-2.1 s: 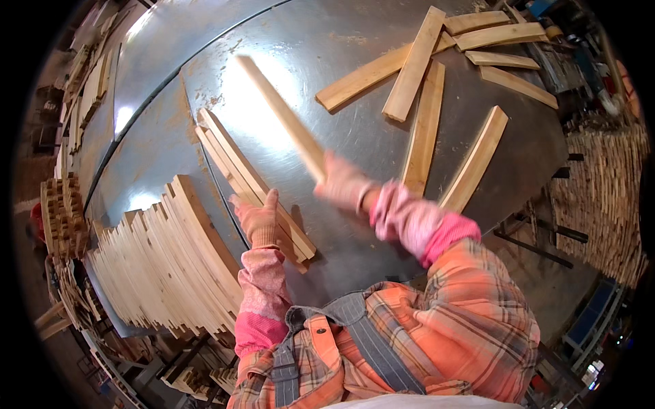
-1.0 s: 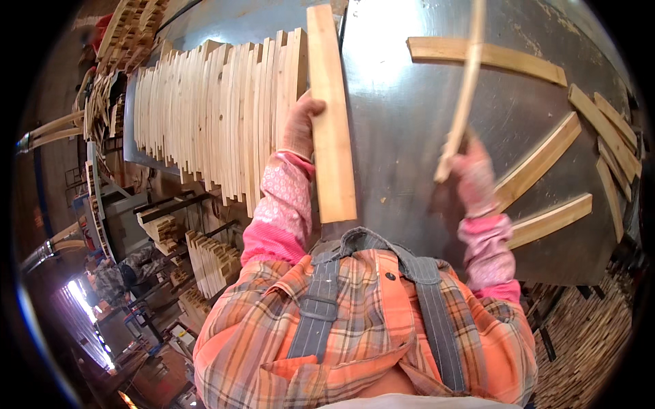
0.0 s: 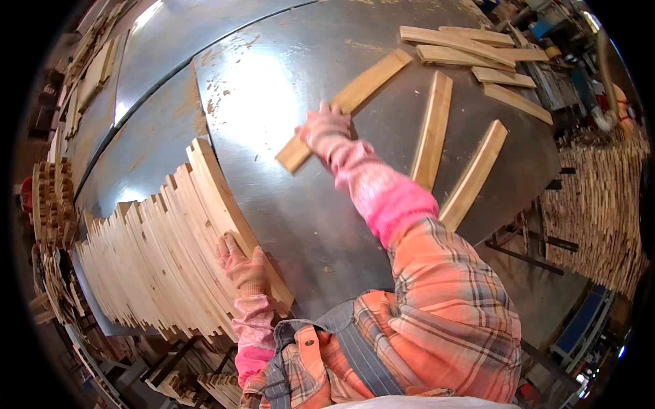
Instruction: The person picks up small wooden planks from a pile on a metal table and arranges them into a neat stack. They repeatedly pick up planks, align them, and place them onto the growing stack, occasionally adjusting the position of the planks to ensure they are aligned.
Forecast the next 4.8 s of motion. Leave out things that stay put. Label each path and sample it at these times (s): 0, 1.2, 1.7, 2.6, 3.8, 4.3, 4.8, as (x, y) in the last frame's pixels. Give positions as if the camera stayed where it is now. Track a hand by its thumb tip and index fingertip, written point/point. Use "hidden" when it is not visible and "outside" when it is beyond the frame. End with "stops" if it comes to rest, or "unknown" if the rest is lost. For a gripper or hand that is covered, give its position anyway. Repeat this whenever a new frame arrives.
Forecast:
bundle of wooden planks: (213, 230) (232, 233) (226, 237) hidden hidden hidden hidden
curved wooden plank: (237, 220) (245, 204) (236, 221) hidden hidden hidden hidden
curved wooden plank: (346, 107) (286, 157) (245, 203) hidden hidden hidden hidden
curved wooden plank: (433, 131) (433, 131) (433, 131) (509, 173) (319, 230) (303, 257) hidden
curved wooden plank: (473, 174) (473, 174) (473, 174) (473, 174) (317, 223) (310, 256) hidden
long curved wooden plank: hidden hidden (448, 70) (448, 70) (448, 70) (448, 70) (424, 97)
left hand: (257, 251)/(226, 235) (283, 245)/(251, 224) (265, 243)/(242, 235) (440, 176)/(432, 170) (315, 242)/(302, 237) (363, 177)/(345, 169) (436, 85)/(414, 99)
right hand: (302, 133)/(314, 120) (256, 208)/(272, 200) (241, 227)/(254, 218) (474, 193)/(486, 183) (403, 225)/(395, 217) (473, 163)/(473, 148) (509, 82)/(510, 78)

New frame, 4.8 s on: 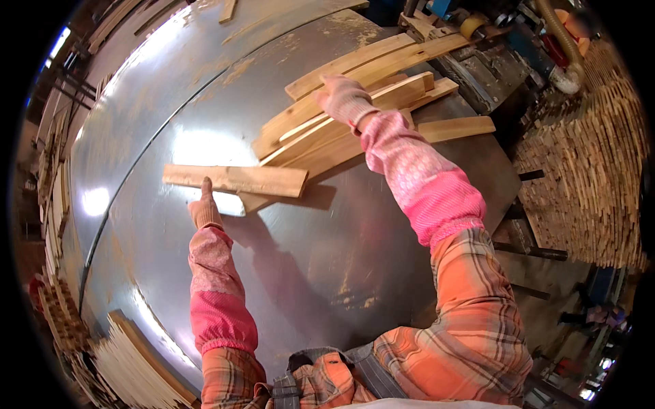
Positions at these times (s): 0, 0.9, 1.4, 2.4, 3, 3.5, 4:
long curved wooden plank: (235, 179) (228, 321) (242, 330) (241, 212) (254, 200) (260, 261) (224, 345)
knotty wooden plank: hidden (287, 268) (287, 268) (471, 277) (470, 230) (474, 213) (474, 213)
pale wooden plank: hidden hidden hidden (358, 188) (358, 188) (358, 188) (331, 226)
left hand: (206, 180)/(204, 203) (221, 314)/(210, 298) (237, 348)/(229, 322) (253, 233)/(246, 209) (291, 196)/(258, 174) (278, 270)/(241, 246) (223, 359)/(219, 342)
right hand: (314, 94)/(324, 81) (276, 201)/(284, 177) (282, 321)/(292, 309) (448, 299)/(449, 294) (465, 238)/(463, 238) (457, 241)/(457, 233) (278, 285)/(279, 275)

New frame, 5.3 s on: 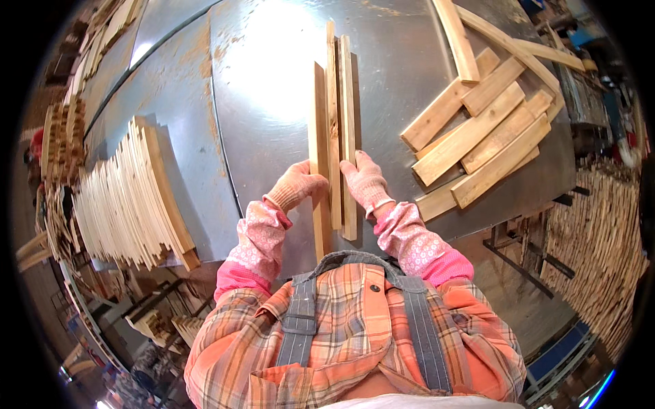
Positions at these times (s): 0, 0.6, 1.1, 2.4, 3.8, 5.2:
long curved wooden plank: (319, 158) (296, 126) (297, 137) (184, 160) hidden hidden
wide wooden plank: (334, 123) (317, 125) (323, 135) (191, 145) hidden hidden
pale wooden plank: (348, 138) (335, 122) (341, 127) (327, 125) (180, 203) (180, 203)
left hand: (326, 179)/(331, 169) (299, 126)/(302, 117) (299, 124)/(303, 117) (196, 179)/(181, 172) (154, 356)/(150, 352) (195, 267)/(190, 253)
right hand: (345, 163)/(359, 153) (329, 145)/(342, 138) (333, 137)/(345, 133) (316, 165)/(340, 126) (278, 277)/(261, 258) (369, 191)/(380, 164)

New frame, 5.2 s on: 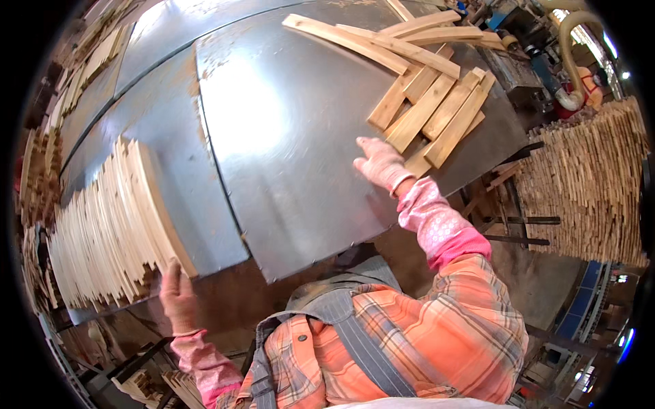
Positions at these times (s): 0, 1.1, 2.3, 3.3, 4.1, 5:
curved wooden plank: (345, 43) (334, 64) (192, 192) (244, 400) hidden hidden
curved wooden plank: (399, 49) (399, 49) (399, 49) (399, 49) (259, 148) (267, 134)
left hand: (180, 277)/(174, 261) (329, 96)/(328, 103) (267, 220)/(233, 218) (238, 408)/(238, 407) (200, 233)/(192, 221) (257, 190)/(250, 188)
right hand: (355, 159)/(359, 138) (360, 104)/(358, 106) (219, 210)/(212, 204) (217, 318)/(214, 301) (293, 204)/(304, 184) (336, 97)/(337, 82)

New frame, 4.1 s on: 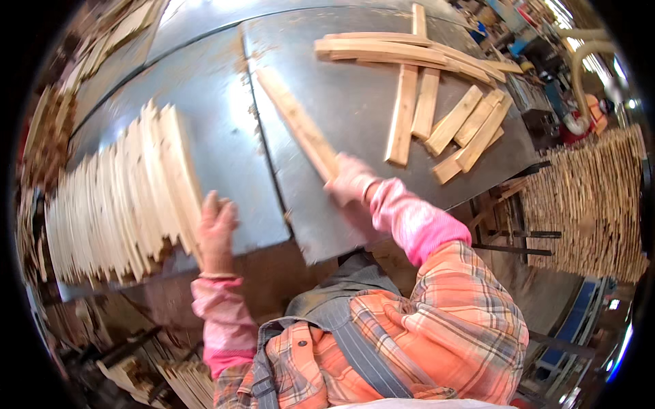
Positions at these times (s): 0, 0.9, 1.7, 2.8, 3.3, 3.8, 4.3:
curved wooden plank: (299, 125) (270, 166) (286, 140) (183, 188) (188, 179) hidden hidden
curved wooden plank: (379, 49) (363, 47) (319, 123) (198, 186) (201, 181) hidden hidden
curved wooden plank: hidden (406, 55) (375, 58) (345, 114) (326, 136) (220, 188) (217, 185)
pale wooden plank: (402, 112) (402, 112) (402, 112) (402, 112) (402, 112) (402, 112) (309, 122)
left hand: (228, 206)/(217, 195) (290, 169)/(281, 166) (318, 129)/(274, 130) (202, 184)/(176, 175) (216, 169)/(193, 159) (216, 185)/(197, 167) (224, 184)/(203, 165)
right hand: (331, 185)/(341, 166) (374, 87)/(374, 73) (420, 78)/(422, 72) (365, 127)/(356, 128) (334, 152)/(327, 153) (321, 151)/(338, 141) (311, 191)/(321, 173)

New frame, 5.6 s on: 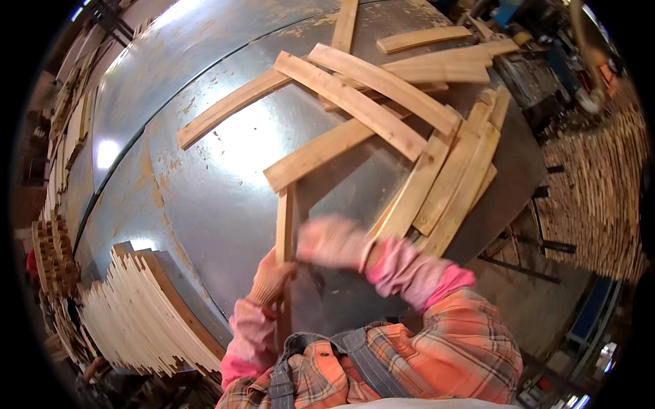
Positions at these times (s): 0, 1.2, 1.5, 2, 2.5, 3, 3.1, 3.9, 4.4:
pale wooden plank: (285, 245) (215, 182) (235, 268) (242, 287) (207, 324) (195, 312) (195, 312) hidden hidden
pale wooden plank: (327, 148) (327, 148) (230, 248) (236, 275) (195, 333) hidden hidden hidden hidden
bunch of curved wooden planks: (363, 97) (286, 126) (267, 166) (242, 254) (208, 302) (201, 299) (201, 299) hidden hidden
pair of curved wooden planks: hidden hidden hidden (305, 89) (305, 89) (305, 89) (305, 89) (298, 96) (243, 282)
short wooden plank: hidden hidden hidden (362, 99) (362, 99) (362, 99) (362, 99) (356, 102) (334, 217)
short wooden plank: hidden (392, 111) (392, 111) (392, 111) (392, 111) (392, 111) (392, 111) (387, 119) (325, 240)
left hand: (292, 267)/(288, 249) (228, 186)/(199, 176) (244, 260)/(229, 254) (238, 288)/(247, 279) (188, 313)/(180, 304) (189, 306)/(174, 299) (180, 286)/(164, 278) (266, 144)/(252, 120) (243, 283)/(264, 274)
right hand: (303, 242)/(311, 228) (308, 120)/(305, 87) (302, 174)/(303, 126) (258, 287)/(253, 249) (211, 321)/(219, 303) (233, 290)/(237, 270) (256, 244)/(266, 225) (325, 128)/(336, 96) (337, 225)/(325, 195)

